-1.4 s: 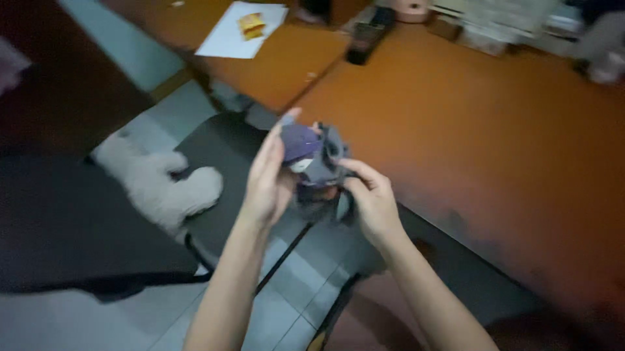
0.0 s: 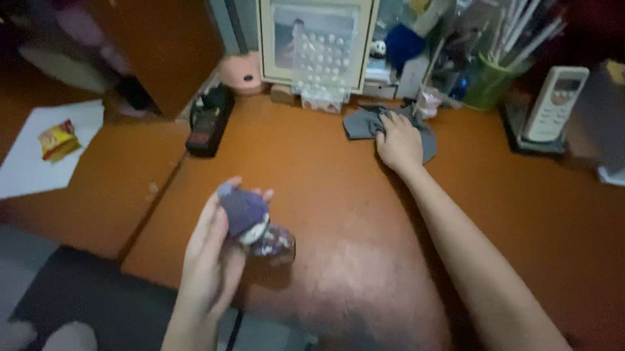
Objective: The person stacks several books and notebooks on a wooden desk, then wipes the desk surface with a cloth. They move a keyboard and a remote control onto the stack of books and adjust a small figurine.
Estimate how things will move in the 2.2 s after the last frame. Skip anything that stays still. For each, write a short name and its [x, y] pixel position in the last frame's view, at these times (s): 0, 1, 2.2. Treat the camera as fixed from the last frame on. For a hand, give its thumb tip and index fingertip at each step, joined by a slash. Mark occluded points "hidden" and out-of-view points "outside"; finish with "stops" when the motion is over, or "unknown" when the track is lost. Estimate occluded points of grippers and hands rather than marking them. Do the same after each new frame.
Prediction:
small purple-haired figurine: [254, 224] [143, 317] [404, 166]
gray cloth: [387, 132] [333, 165] [501, 198]
left hand: [223, 213]/[238, 183] [109, 315]/[120, 271] [422, 162]/[405, 140]
right hand: [380, 133]/[382, 115] [322, 175]/[314, 159] [493, 216]/[481, 194]

